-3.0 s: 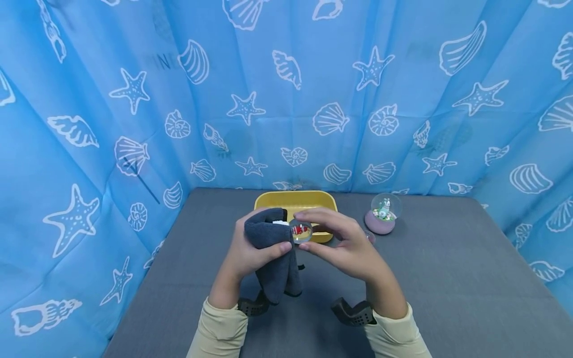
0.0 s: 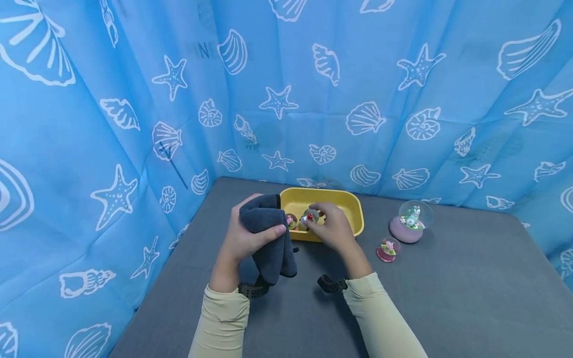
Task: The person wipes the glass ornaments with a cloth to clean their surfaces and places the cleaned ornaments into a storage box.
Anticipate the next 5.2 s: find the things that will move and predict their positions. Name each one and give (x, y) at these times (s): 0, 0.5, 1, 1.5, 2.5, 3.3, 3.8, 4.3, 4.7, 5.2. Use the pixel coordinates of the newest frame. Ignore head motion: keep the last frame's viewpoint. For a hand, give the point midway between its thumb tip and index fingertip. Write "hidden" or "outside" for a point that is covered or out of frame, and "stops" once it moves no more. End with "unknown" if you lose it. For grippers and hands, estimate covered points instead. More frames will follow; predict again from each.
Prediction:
dark gray cloth: (269, 235) (270, 235) (269, 235) (271, 237) (274, 237) (280, 239) stops
left hand: (285, 215) (286, 215) (285, 215) (289, 217) (291, 219) (298, 221) stops
right hand: (313, 215) (311, 217) (313, 213) (325, 214) (378, 226) (401, 232) (402, 239) (397, 245) (396, 249) (395, 250)

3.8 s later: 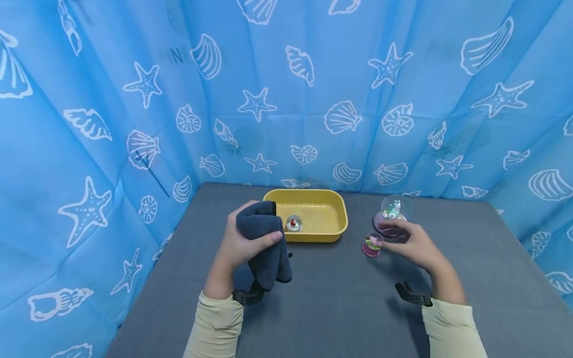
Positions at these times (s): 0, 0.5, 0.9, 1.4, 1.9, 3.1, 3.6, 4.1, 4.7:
dark gray cloth: (264, 241) (265, 240) (266, 241) (266, 241) (266, 242) (268, 243) (274, 246) (288, 253) (295, 257)
small snow globe with pink base: (372, 246) (372, 244) (373, 245) (373, 245) (373, 245) (372, 244) (366, 227) (346, 233) (327, 243)
left hand: (281, 222) (281, 222) (282, 223) (282, 223) (283, 222) (286, 224) (293, 226) (308, 233) (318, 239)
right hand: (383, 233) (380, 240) (378, 243) (378, 245) (378, 246) (374, 247) (374, 231) (354, 239) (334, 247)

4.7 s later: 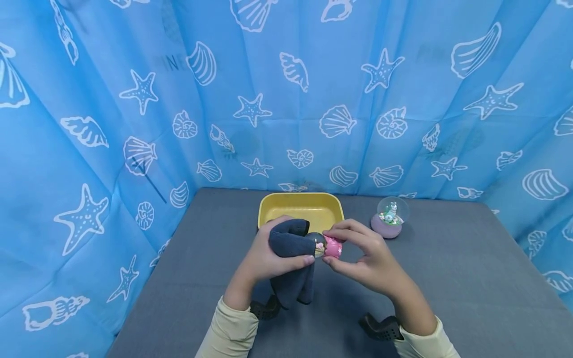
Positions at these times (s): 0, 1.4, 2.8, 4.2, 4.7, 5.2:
small snow globe with pink base: (323, 246) (313, 244) (311, 242) (315, 246) stops

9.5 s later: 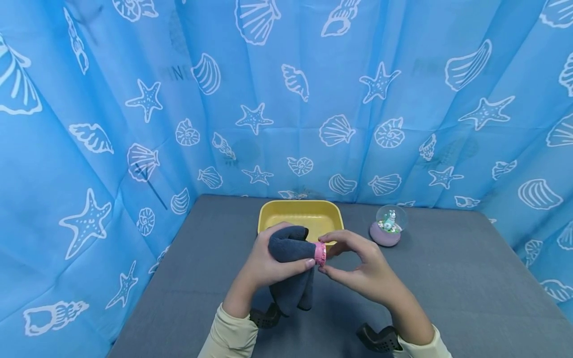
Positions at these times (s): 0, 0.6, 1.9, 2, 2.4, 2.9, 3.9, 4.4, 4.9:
small snow globe with pink base: (316, 253) (315, 252) (334, 245) (332, 245) (328, 251) (327, 253) (326, 252) (324, 254) (322, 256)
right hand: (328, 256) (327, 255) (337, 241) (336, 242) (333, 250) (330, 254) (334, 259) (332, 262) (328, 260)

